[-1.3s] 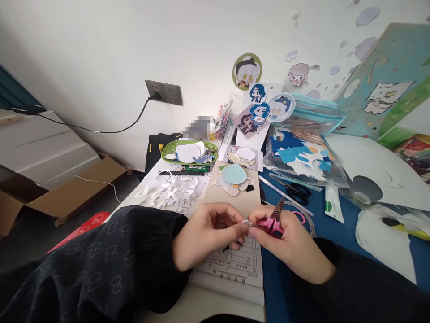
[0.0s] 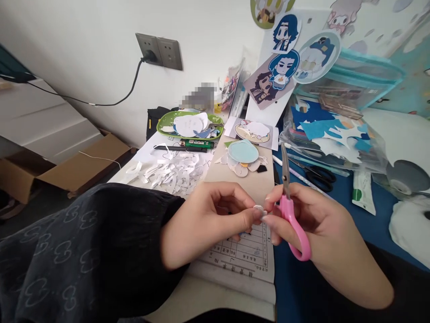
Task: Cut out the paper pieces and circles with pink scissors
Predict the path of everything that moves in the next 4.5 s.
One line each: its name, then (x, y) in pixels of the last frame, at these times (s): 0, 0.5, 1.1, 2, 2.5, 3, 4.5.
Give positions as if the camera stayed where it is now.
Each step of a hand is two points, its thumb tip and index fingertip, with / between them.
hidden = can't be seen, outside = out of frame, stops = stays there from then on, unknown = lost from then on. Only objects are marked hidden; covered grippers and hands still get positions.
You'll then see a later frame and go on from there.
pink-handled scissors: (288, 206) (288, 207) (301, 227) (288, 238) (289, 241) (288, 241) (290, 219)
small white paper piece: (259, 211) (261, 211) (260, 206) (254, 199) (252, 199) (251, 199) (263, 212)
left hand: (268, 216)/(260, 222) (273, 218)/(269, 223) (266, 207)/(263, 216) (260, 199)/(252, 210) (259, 197)/(251, 208) (257, 196)/(251, 209) (268, 211)/(266, 220)
right hand: (260, 222)/(270, 209) (265, 216)/(270, 211) (269, 246)/(280, 234) (262, 255)/(261, 247) (264, 262)/(263, 252) (263, 259)/(261, 253) (258, 228)/(270, 227)

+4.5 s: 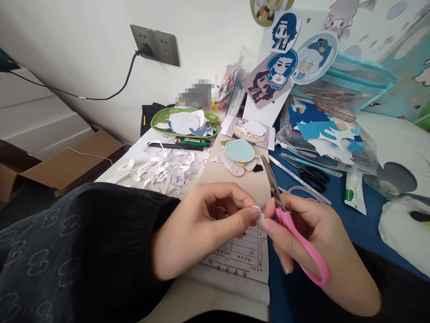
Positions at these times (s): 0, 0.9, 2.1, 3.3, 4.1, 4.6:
pink-handled scissors: (286, 220) (286, 243) (293, 230) (289, 249) (287, 248) (293, 244)
small white paper piece: (259, 214) (253, 212) (253, 213) (253, 214) (252, 215) (251, 205)
left hand: (264, 212)/(262, 221) (259, 210)/(256, 222) (261, 217)/(258, 226) (262, 218)/(257, 224) (260, 216)/(253, 223) (257, 210)/(255, 213)
right hand: (254, 229)/(265, 229) (268, 261)/(256, 259) (261, 238)/(265, 233) (269, 266)/(260, 258) (267, 255)/(264, 263) (268, 266)/(269, 254)

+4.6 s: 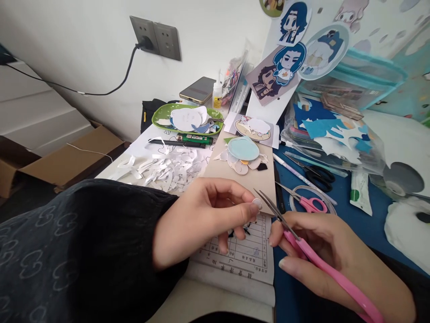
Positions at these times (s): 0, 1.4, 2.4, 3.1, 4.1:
pink-handled scissors: (301, 245) (280, 250) (292, 250) stops
small white paper piece: (257, 204) (254, 201) (255, 200) (249, 192) (248, 194)
left hand: (265, 209)/(262, 212) (268, 204)/(264, 215) (264, 204)/(259, 211) (256, 191)/(257, 205) (256, 197)/(251, 209)
right hand: (275, 267)/(275, 255) (253, 270)/(258, 255) (265, 261)/(266, 253) (264, 253)/(259, 252) (269, 259)/(262, 260)

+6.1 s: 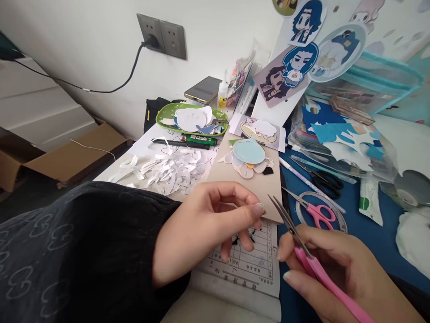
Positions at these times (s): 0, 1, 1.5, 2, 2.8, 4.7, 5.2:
pink-handled scissors: (309, 259) (307, 240) (310, 242) (314, 268) (311, 273) hidden (316, 246)
small white paper piece: (259, 207) (275, 218) (275, 225) (268, 222) (265, 221) (266, 222) (265, 211)
left hand: (269, 210)/(265, 216) (283, 225)/(290, 236) (285, 234)/(283, 234) (275, 218)/(269, 226) (272, 220)/(269, 231) (276, 223)/(267, 229) (276, 218)/(273, 222)
right hand: (281, 274)/(277, 259) (272, 236)/(274, 234) (273, 233)/(279, 243) (288, 281)/(292, 270) (290, 277)/(284, 273) unknown

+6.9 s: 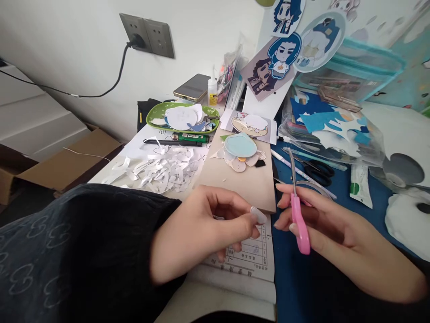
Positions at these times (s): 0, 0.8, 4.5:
pink-handled scissors: (296, 205) (327, 203) hidden
small white paper piece: (259, 215) (251, 208) (249, 203)
left hand: (263, 221)/(262, 236) (259, 207)/(256, 219) (259, 207)/(252, 226)
right hand: (288, 219)/(279, 189) (292, 194)/(279, 183) unknown

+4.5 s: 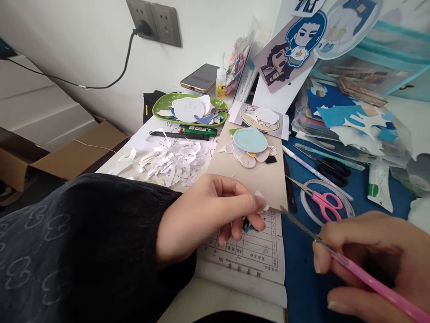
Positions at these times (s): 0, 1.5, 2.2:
pink-handled scissors: hidden (313, 209) (327, 213)
small white paper piece: (262, 201) (279, 214) (274, 213)
left hand: (273, 206)/(265, 226) (284, 226)/(284, 244) (282, 217)/(279, 237)

